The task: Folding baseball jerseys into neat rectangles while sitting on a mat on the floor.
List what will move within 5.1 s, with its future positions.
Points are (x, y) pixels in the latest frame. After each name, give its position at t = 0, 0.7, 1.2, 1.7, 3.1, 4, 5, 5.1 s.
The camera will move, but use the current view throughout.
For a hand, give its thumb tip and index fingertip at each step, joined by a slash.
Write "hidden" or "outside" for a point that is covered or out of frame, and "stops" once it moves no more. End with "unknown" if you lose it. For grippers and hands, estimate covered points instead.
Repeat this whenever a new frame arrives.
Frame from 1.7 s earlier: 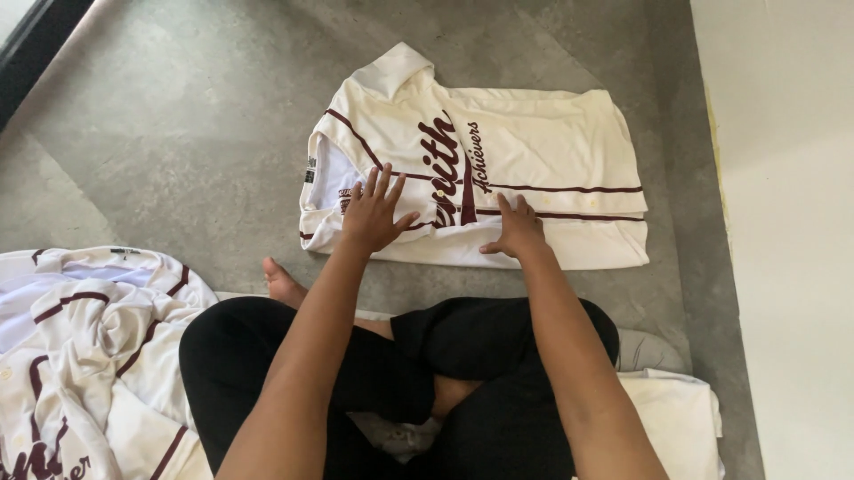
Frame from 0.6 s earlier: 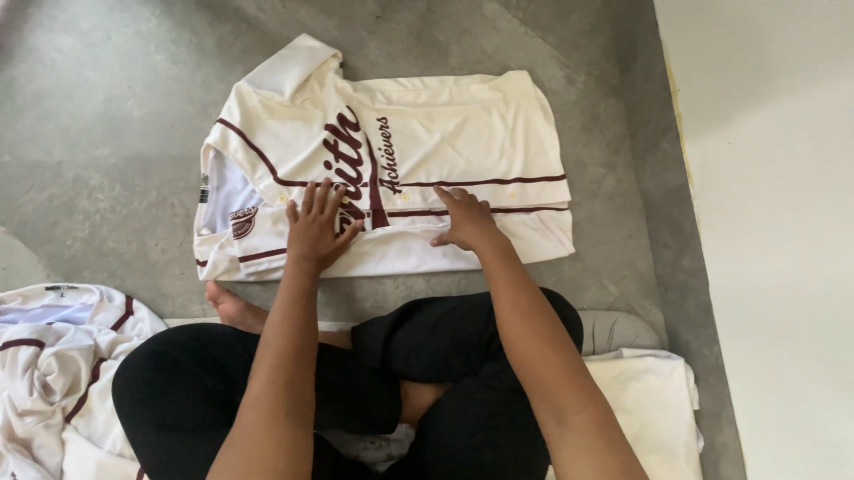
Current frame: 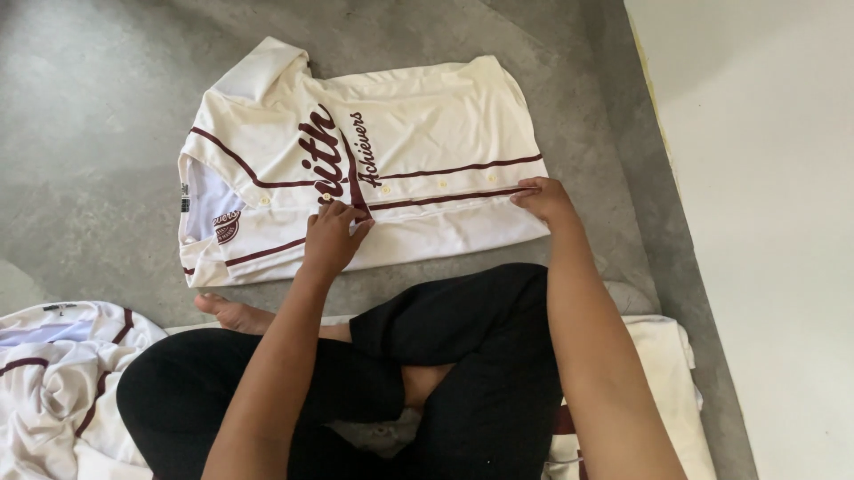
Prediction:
white baseball jersey with maroon trim: (360, 165) (347, 172) (349, 172) (351, 169) (343, 183) (352, 183) (359, 192) (359, 192)
left hand: (370, 224)/(363, 218) (363, 226)/(358, 223) (363, 228)/(357, 224) (363, 227)/(356, 221) (285, 235)/(286, 206) (288, 240)/(287, 211) (294, 249)/(294, 227) (293, 241)/(293, 224)
right hand: (512, 204)/(519, 187) (517, 201)/(518, 194) (521, 204)/(519, 197) (483, 216)/(483, 211) (434, 230)/(429, 195) (446, 231)/(439, 198) (453, 215)/(450, 215) (448, 213)/(448, 210)

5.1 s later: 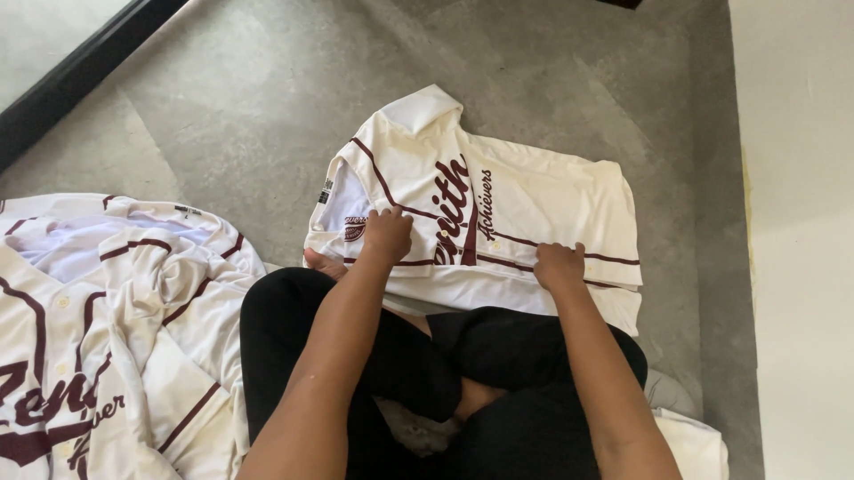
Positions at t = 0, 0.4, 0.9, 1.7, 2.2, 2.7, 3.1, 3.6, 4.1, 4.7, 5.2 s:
white baseball jersey with maroon trim: (476, 219) (472, 218) (470, 228) (474, 219) (464, 213) (462, 209) (446, 214) (463, 226) (467, 231) (468, 229) (460, 224)
left hand: (401, 240)/(404, 226) (412, 235)/(414, 220) (420, 216)/(417, 195) (429, 210)/(424, 183) (431, 212)/(427, 186) (432, 210)/(427, 185) (422, 193)/(418, 178) (408, 188)/(404, 191) (401, 193)/(388, 197) (404, 177)/(389, 185) (394, 169)/(389, 177)
right hand: (545, 264)/(542, 261) (539, 262)/(542, 260) (510, 228)/(510, 225) (442, 123)/(449, 123) (444, 115)/(448, 117) (439, 129)/(446, 120) (442, 176)/(453, 179) (433, 220)/(439, 218) (519, 226)/(528, 215) (581, 203)/(600, 190) (543, 199)/(569, 188)

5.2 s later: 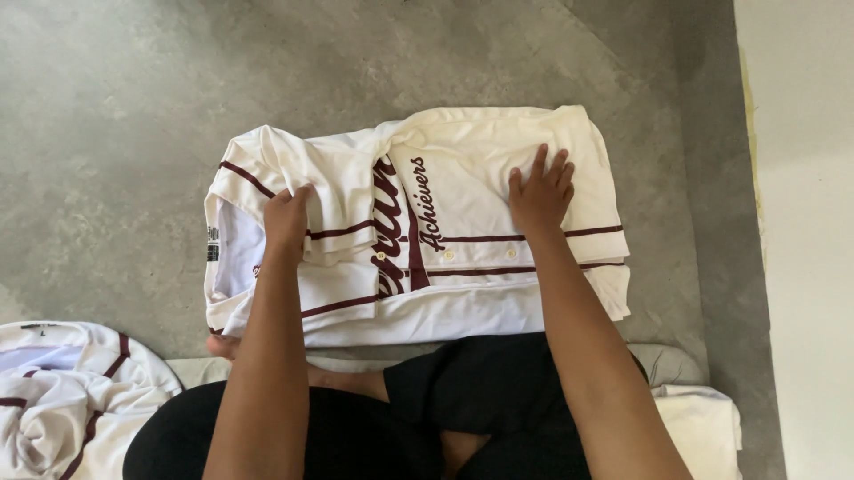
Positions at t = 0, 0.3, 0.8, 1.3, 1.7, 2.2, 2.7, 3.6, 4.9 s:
white baseball jersey with maroon trim: (416, 227) (401, 221) (374, 221) (385, 227) (398, 242) (383, 264) (400, 262) (393, 265) (393, 257)
left hand: (310, 186)/(308, 190) (290, 166)/(284, 178) (259, 161)/(261, 168) (253, 165)/(249, 166) (268, 231)/(251, 235) (235, 210)/(220, 211) (265, 206)/(252, 208) (231, 195)/(231, 207) (386, 245)/(381, 221)
right hand: (514, 172)/(544, 149) (516, 168)/(544, 147) (545, 123)/(569, 89) (581, 153)/(578, 146) (553, 219)/(563, 199) (384, 283)/(383, 265) (318, 299)/(321, 288) (329, 243)/(321, 227) (578, 209)/(598, 191)

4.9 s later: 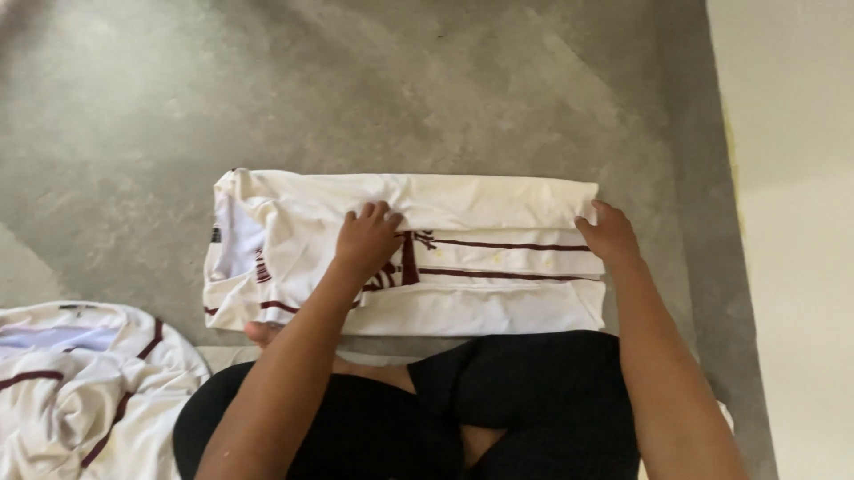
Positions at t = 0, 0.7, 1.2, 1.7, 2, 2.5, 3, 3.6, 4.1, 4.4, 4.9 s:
left hand: (401, 241)/(396, 219) (383, 238)/(390, 221) (387, 233)/(388, 225) (399, 230)/(399, 219) (397, 230)/(398, 223) (475, 236)/(462, 199) (473, 238)/(460, 199) (297, 219)/(279, 215) (285, 240)/(265, 240) (279, 218)/(264, 223) (298, 243)/(284, 240)
right hand: (577, 216)/(595, 201) (584, 221)/(581, 223) (578, 236)/(579, 242) (571, 229)/(574, 232) (579, 235)/(580, 239) (496, 212)/(513, 181) (523, 184)/(552, 160) (449, 259)/(444, 213) (342, 304)/(336, 277) (348, 313)/(341, 282) (350, 298)/(338, 279)

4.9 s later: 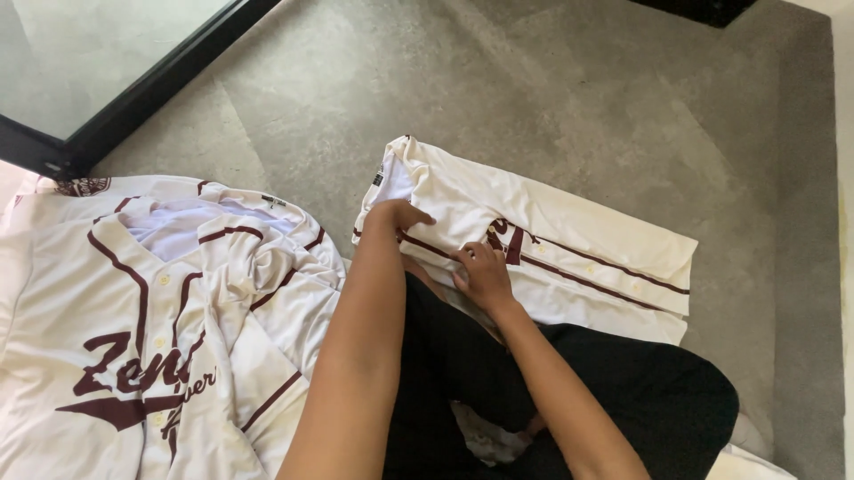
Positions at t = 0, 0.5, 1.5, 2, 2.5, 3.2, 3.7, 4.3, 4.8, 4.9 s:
left hand: (430, 220)/(413, 219) (419, 213)/(404, 196) (437, 206)/(424, 208) (435, 180)/(431, 187) (427, 177)/(423, 186) (413, 216)/(403, 212) (411, 213)/(400, 208) (409, 217)/(402, 209) (396, 213)/(396, 207) (397, 214)/(397, 207)
right hand: (456, 276)/(453, 257) (462, 271)/(461, 263) (477, 233)/(480, 233) (496, 201)/(492, 199) (488, 202)/(488, 205) (475, 231)/(487, 231) (474, 236)/(486, 235) (481, 232)/(491, 236) (488, 236)/(496, 236) (488, 236)/(496, 237)

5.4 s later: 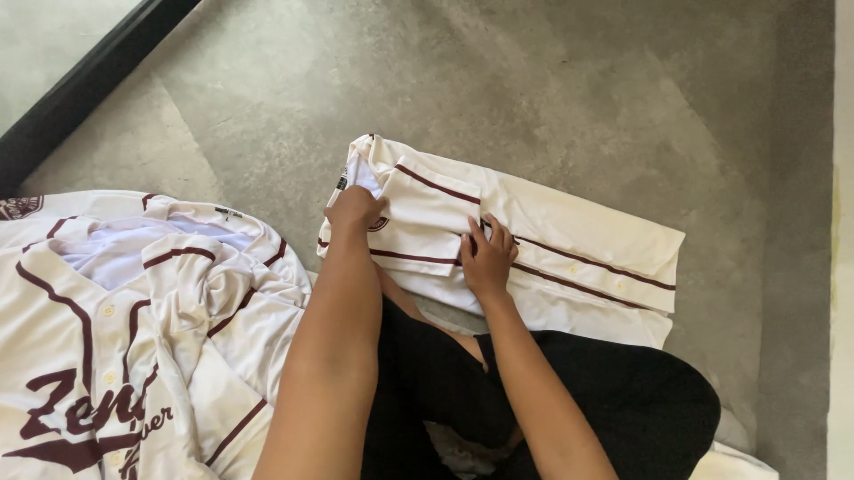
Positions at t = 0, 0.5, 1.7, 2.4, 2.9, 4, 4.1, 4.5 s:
left hand: (381, 201)/(373, 207) (459, 211)/(466, 178) (478, 242)/(479, 210) (489, 261)/(489, 218) (474, 288)/(478, 207) (383, 172)/(363, 174) (384, 165)/(361, 169) (390, 157)/(372, 165)
right hand: (462, 238)/(467, 220) (569, 244)/(584, 215) (651, 284)/(657, 273) (659, 299)/(662, 280) (611, 335)/(626, 260) (596, 282)/(611, 252) (586, 276)/(595, 244) (455, 233)/(463, 198)

